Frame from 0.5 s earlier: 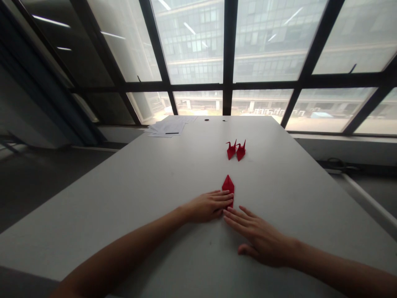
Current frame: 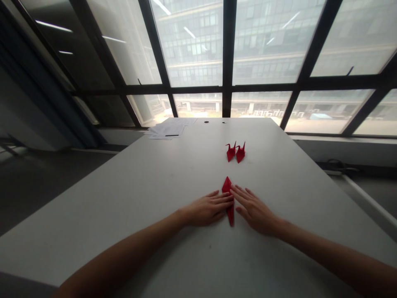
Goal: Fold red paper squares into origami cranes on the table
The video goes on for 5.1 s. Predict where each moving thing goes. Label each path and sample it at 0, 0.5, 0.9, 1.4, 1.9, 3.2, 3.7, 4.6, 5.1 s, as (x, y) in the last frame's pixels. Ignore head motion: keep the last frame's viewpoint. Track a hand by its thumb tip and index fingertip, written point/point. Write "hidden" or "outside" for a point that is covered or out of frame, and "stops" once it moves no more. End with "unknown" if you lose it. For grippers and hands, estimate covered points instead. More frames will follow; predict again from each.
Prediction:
red origami paper crane: (228, 197) (229, 197) (229, 196) (229, 193) (218, 183) (221, 181) (223, 180) (222, 179) (227, 176)
left hand: (224, 216)/(237, 204) (225, 216)/(235, 200) (225, 213)/(232, 196) (224, 211)/(233, 198) (219, 186)/(222, 187) (218, 187)/(216, 186) (220, 190)/(216, 189) (213, 187)/(214, 188) (213, 187)/(214, 183)
right hand: (236, 209)/(229, 191) (234, 207)/(228, 189) (242, 190)/(237, 182) (232, 188)/(232, 182) (220, 182)/(220, 174) (220, 182)/(219, 185) (222, 181)/(221, 184) (220, 182)/(220, 186) (225, 178)/(224, 181)

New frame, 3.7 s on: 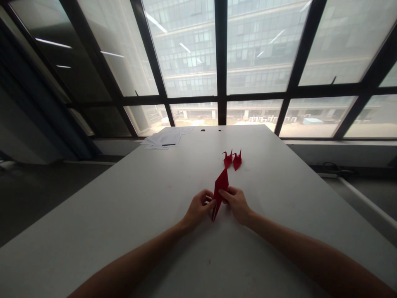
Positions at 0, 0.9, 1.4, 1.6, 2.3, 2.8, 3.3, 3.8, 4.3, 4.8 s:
red origami paper crane: (221, 190) (220, 189) (225, 186) (221, 190) (218, 195) (217, 192) (210, 187) (206, 187) (206, 186) (213, 194)
left hand: (218, 200)/(215, 200) (211, 198)/(212, 198) (211, 197)/(212, 193) (210, 197)/(209, 193) (213, 195)/(214, 198) (215, 197)/(215, 190) (210, 193)/(212, 193) (210, 194)/(210, 189) (211, 194)/(211, 192) (214, 205)/(217, 205)
right hand: (220, 191)/(219, 194) (218, 192)/(219, 196) (223, 188)/(222, 191) (220, 195)/(218, 195) (216, 205)/(213, 205) (214, 198)/(210, 198) (212, 200)/(215, 194) (213, 200)/(214, 199) (220, 198)/(220, 200) (218, 194)/(222, 178)

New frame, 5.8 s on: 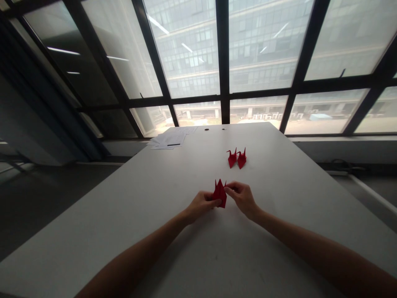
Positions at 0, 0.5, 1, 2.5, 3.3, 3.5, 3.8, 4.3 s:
left hand: (222, 201)/(222, 204) (224, 201)/(225, 201) (220, 193)/(222, 196) (219, 192)/(219, 198) (218, 191)/(218, 196) (218, 191)/(217, 196) (216, 189)/(216, 187) (217, 192)/(214, 189)
right hand: (225, 188)/(225, 190) (225, 187)/(225, 191) (222, 191)/(222, 196) (222, 193)/(224, 198) (219, 198)/(222, 202) (219, 197)/(222, 202) (220, 198)/(219, 200) (221, 200)/(220, 201)

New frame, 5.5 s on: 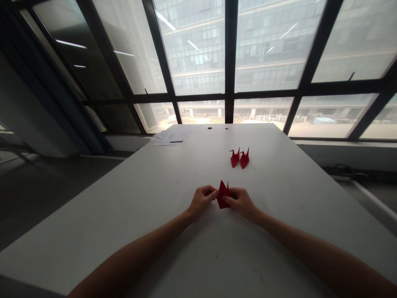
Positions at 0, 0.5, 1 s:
right hand: (223, 197)/(224, 200) (226, 190)/(222, 190) (226, 191)/(224, 191)

